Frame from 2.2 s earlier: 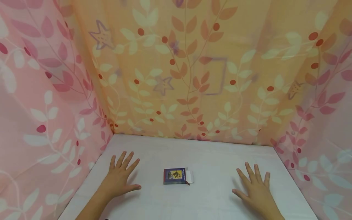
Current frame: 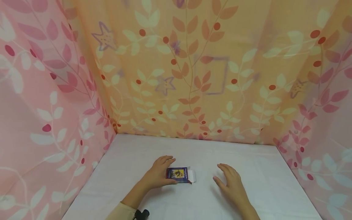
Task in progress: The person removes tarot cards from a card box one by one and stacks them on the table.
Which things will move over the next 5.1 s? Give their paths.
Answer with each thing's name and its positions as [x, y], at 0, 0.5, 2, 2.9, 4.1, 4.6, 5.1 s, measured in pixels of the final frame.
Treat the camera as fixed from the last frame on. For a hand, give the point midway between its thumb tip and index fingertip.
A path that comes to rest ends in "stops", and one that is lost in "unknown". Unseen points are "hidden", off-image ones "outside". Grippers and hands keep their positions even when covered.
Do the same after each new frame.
left hand: [175, 172] [179, 174] [179, 177] [175, 179] [176, 184] [177, 183] [178, 180]

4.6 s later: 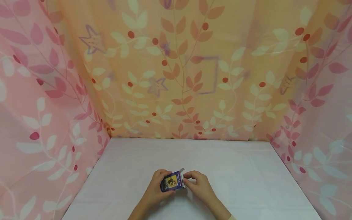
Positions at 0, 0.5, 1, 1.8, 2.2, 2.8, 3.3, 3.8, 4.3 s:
tarot card with red and yellow figure: hidden hidden hidden [186, 175] [187, 173] [190, 169] [192, 167] [198, 166] [203, 166]
right hand: [182, 180] [183, 178] [185, 176] [187, 177] [191, 174] [198, 167] [202, 164] [208, 160] [212, 159]

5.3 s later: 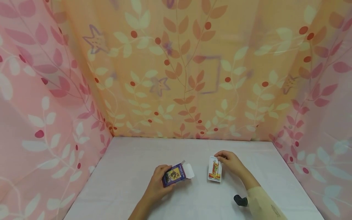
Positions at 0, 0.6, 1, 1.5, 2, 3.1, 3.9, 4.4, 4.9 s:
right hand: [216, 158] [213, 157] [212, 158] [211, 159] [211, 159] [206, 165] [194, 173] [189, 177] [187, 177]

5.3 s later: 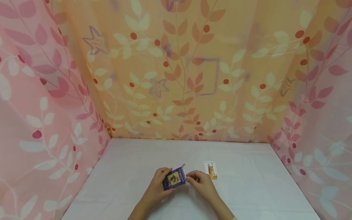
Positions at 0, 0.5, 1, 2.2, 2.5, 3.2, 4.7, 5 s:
white text card with blue and green ends: hidden hidden [186, 175] [186, 175] [187, 173] [191, 170] [201, 165] [205, 166]
right hand: [185, 178] [185, 180] [186, 180] [189, 176] [191, 174] [198, 169] [212, 161] [215, 160]

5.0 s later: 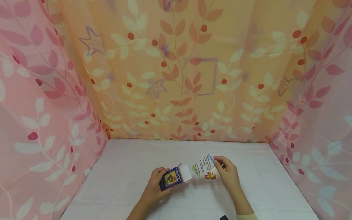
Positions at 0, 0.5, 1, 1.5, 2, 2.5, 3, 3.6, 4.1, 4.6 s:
white text card with blue and green ends: [203, 166] [204, 168] [208, 168] [210, 168] [209, 169] [209, 168] [209, 168] stops

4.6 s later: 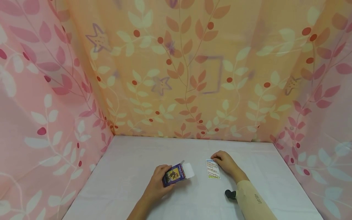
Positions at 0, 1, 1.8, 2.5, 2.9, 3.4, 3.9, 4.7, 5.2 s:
right hand: [212, 160] [213, 158] [210, 162] [205, 166] [201, 167] [198, 170] [193, 173] [188, 178] [186, 178]

